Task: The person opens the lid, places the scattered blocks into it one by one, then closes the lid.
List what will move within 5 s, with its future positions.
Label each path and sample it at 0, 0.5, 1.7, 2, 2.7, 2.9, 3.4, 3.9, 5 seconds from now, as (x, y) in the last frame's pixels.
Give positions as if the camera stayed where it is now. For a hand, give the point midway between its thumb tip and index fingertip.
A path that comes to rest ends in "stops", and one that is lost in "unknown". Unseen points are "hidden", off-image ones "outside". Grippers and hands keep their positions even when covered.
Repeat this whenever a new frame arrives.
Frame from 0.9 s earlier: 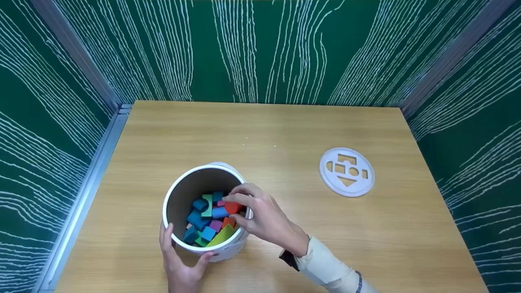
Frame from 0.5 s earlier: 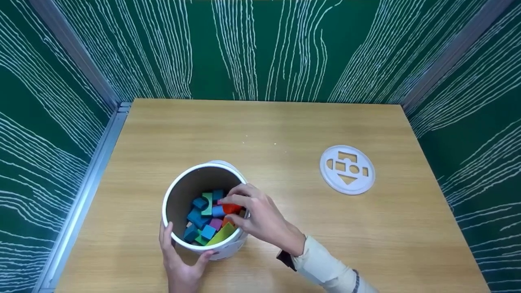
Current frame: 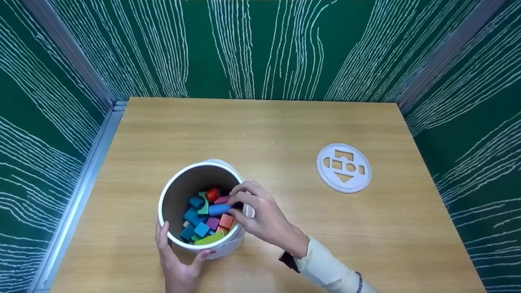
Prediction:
white round shape-sorter lid: (344, 168) (344, 168) (344, 168) (344, 168) (344, 168) (345, 168) (343, 170) (342, 169) (334, 155)
right hand: (239, 208) (253, 201) (314, 187) (327, 186) (358, 188) (360, 190) (360, 192) (367, 184) (342, 171)

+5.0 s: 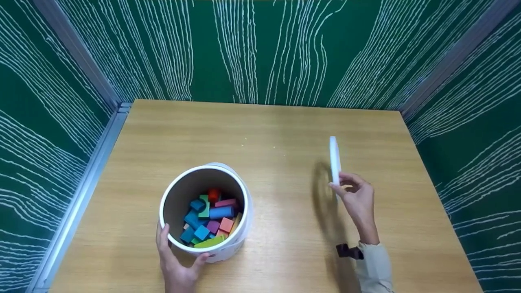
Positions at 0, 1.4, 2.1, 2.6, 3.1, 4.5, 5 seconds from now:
white round shape-sorter lid: (335, 162) (234, 186) (203, 208) (203, 208) (203, 208) (220, 192) (260, 143)
white toy bucket of colorful blocks: (206, 212) (205, 215) (205, 217) (206, 218) (205, 218) (222, 207) (261, 168)
left hand: (197, 231) (195, 233) (199, 233) (203, 233) (202, 234) (224, 216) (258, 171)
right hand: (343, 178) (258, 221) (242, 232) (243, 223) (243, 216) (231, 184) (275, 130)

